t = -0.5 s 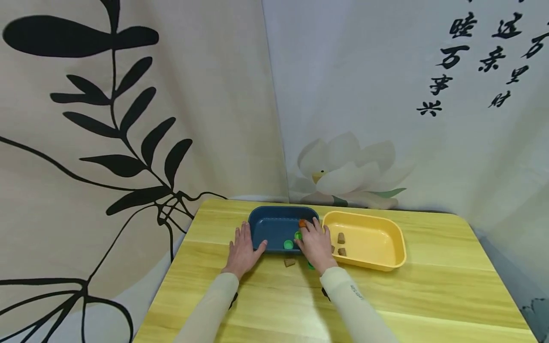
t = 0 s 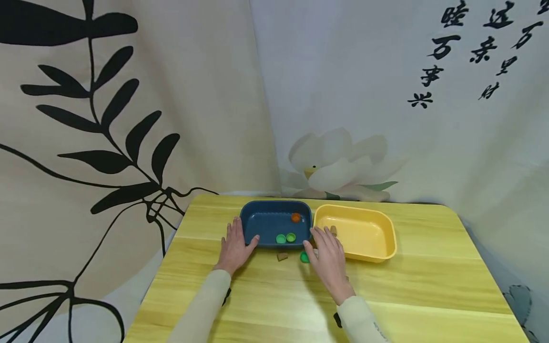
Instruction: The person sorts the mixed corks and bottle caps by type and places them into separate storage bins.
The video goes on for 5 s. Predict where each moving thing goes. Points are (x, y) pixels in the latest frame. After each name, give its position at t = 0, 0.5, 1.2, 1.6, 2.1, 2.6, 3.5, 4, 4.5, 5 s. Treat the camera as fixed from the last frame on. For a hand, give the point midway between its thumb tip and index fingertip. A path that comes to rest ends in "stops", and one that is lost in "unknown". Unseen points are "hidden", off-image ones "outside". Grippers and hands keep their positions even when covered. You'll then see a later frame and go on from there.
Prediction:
dark green bottle cap: (305, 257) (305, 257) hidden hidden (303, 271) (304, 273) (307, 245) (304, 230) stops
right hand: (302, 236) (305, 257) (293, 260) (294, 264) (294, 269) (298, 271) (301, 245) (297, 231) stops

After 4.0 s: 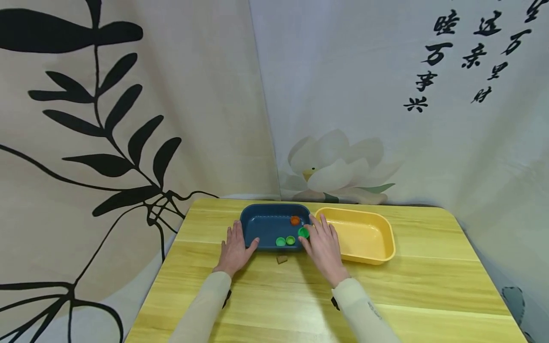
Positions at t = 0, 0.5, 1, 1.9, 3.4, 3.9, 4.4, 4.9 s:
right hand: (297, 233) (294, 232) (294, 234) (339, 234) (338, 274) (335, 277) (337, 282) (343, 280)

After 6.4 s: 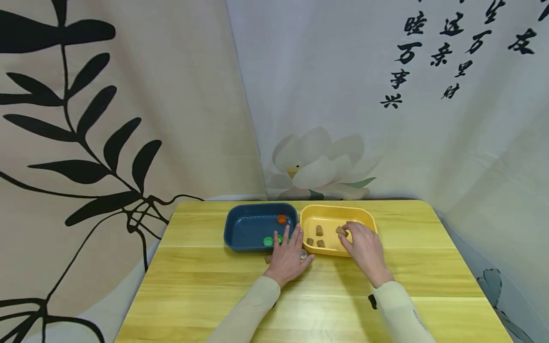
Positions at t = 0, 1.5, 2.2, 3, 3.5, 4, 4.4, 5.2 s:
long brown cork: (341, 232) (329, 242) stops
short brown cork: (269, 258) (269, 258) hidden hidden hidden hidden hidden (273, 269)
left hand: (302, 242) (302, 243) (293, 248) (271, 260) (270, 266) stops
right hand: (336, 232) (349, 231) (363, 235) (361, 238) unknown

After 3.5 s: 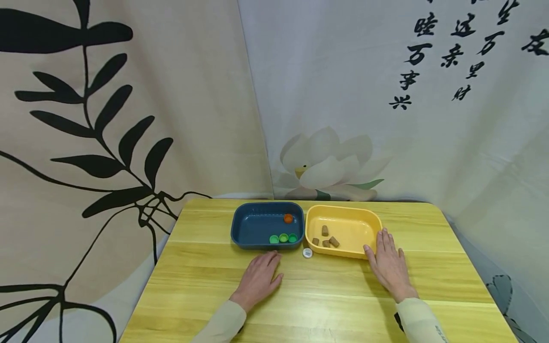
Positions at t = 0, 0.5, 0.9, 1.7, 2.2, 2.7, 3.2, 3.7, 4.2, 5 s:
short brown cork: hidden hidden hidden (278, 267) (283, 270) (301, 256) (312, 240) (322, 229) stops
left hand: (276, 264) (276, 263) (275, 267) (274, 267) (279, 268) (298, 257) (310, 240) (316, 230) (317, 228) (308, 232)

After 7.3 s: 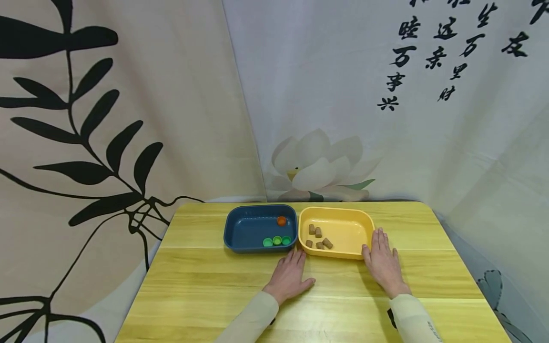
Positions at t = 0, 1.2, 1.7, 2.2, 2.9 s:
white bottle cap: hidden (299, 271) (298, 276) (297, 277) (279, 251)
left hand: (304, 265) (297, 272) (293, 275) (292, 275) (275, 250)

